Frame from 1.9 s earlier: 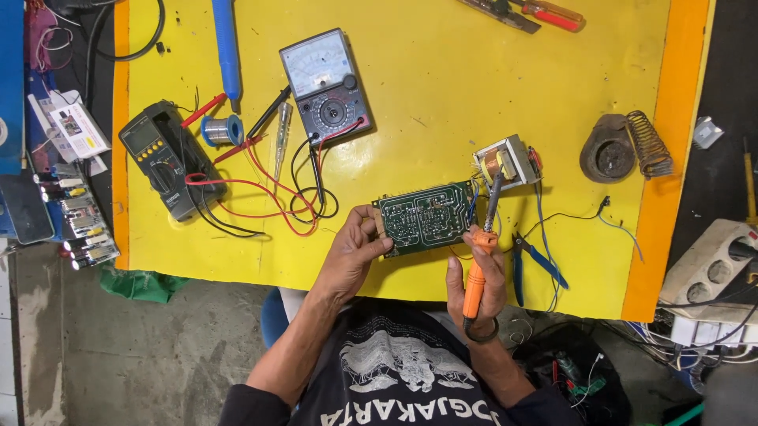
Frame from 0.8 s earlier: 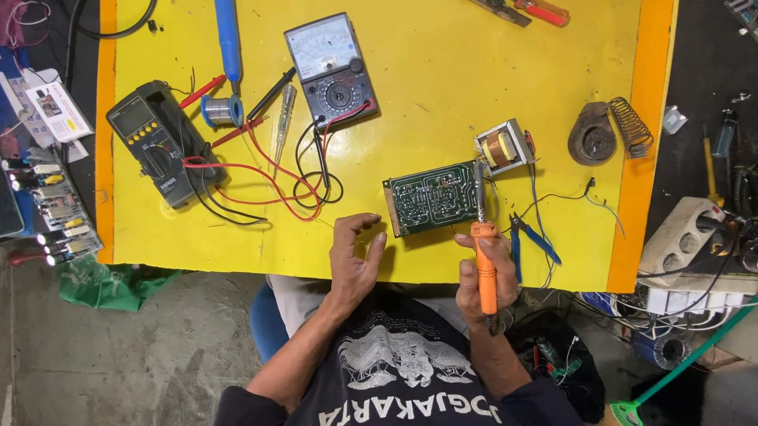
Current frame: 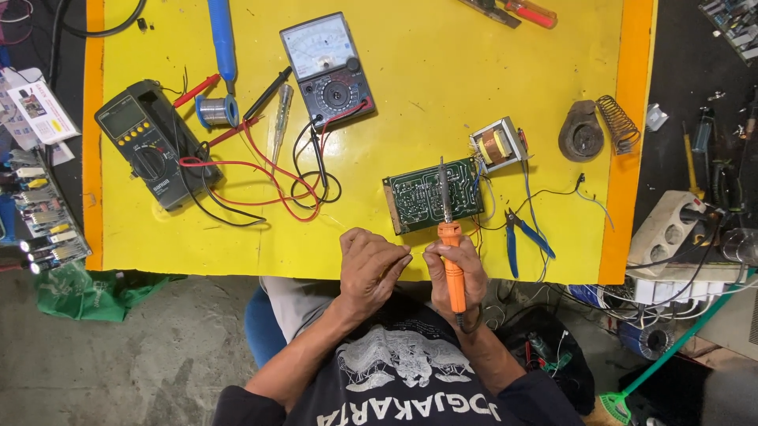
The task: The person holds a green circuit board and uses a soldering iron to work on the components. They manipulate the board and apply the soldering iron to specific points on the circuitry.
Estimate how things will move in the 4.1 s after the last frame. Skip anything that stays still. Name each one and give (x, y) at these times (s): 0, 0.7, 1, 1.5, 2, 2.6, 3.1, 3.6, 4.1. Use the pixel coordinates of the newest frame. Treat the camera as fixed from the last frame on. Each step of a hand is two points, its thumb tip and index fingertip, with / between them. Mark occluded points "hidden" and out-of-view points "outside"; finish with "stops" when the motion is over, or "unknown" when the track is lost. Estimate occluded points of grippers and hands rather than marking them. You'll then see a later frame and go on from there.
orange soldering iron: (451, 243) (500, 241) (500, 244) (495, 243) (492, 244) (492, 243) (499, 243) (498, 245) (495, 250)
left hand: (410, 255)/(410, 248) (391, 212)/(390, 215) (397, 217)/(397, 221) (396, 217)/(396, 222) (393, 218)/(395, 221) (390, 217)/(392, 220) (396, 207)/(396, 208) (404, 210)/(402, 212) (406, 216)/(405, 217)
right hand: (428, 255)/(438, 247) (493, 252)/(506, 240) (494, 252)/(507, 242) (489, 254)/(503, 242) (485, 255)/(499, 242) (486, 255)/(499, 242) (490, 254)/(506, 242) (497, 256)/(503, 247) (498, 259)/(501, 253)

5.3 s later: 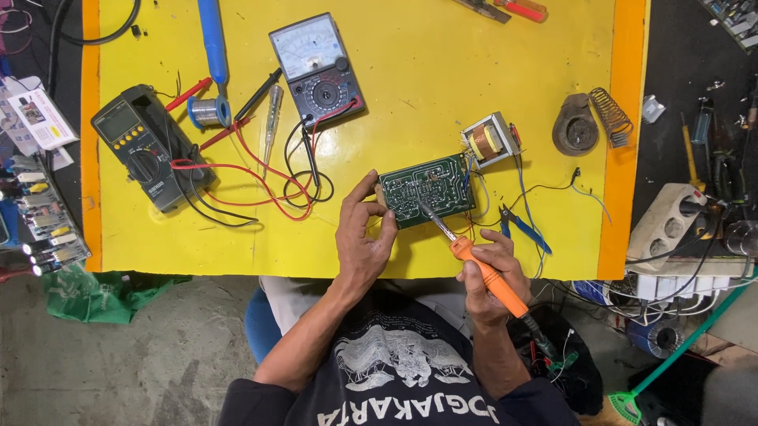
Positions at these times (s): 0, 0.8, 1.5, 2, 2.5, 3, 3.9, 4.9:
orange soldering iron: (467, 252) (461, 251) (461, 250) (479, 256) (478, 252) (470, 249) (476, 244) (483, 245)
right hand: (469, 260)/(471, 253) (463, 259)/(465, 252) (466, 259)/(466, 251) (485, 265)/(487, 260) (484, 261)/(485, 254) (478, 257)/(477, 250) (483, 251)/(481, 244) (492, 252)/(491, 245)

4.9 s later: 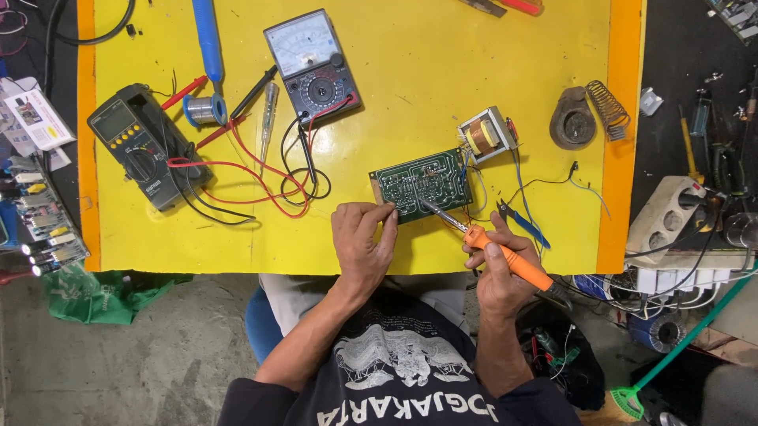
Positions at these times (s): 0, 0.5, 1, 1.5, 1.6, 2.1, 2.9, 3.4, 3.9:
orange soldering iron: (482, 240) (478, 239) (480, 238) (499, 245) (513, 246) (620, 226) (617, 150) stops
left hand: (391, 210)/(395, 206) (393, 210)/(395, 206) (393, 209)/(396, 205) (380, 211)/(381, 206) (373, 211)/(375, 205) (344, 217)/(343, 212) (345, 215)/(345, 211) (352, 214)/(350, 210) (356, 212)/(354, 208)
right hand: (490, 245)/(489, 239) (486, 244)/(484, 238) (485, 243)/(484, 238) (509, 250)/(512, 240) (521, 254)/(525, 246) (632, 239)/(640, 231) (607, 176)/(618, 158) outside (740, 209)/(742, 194)

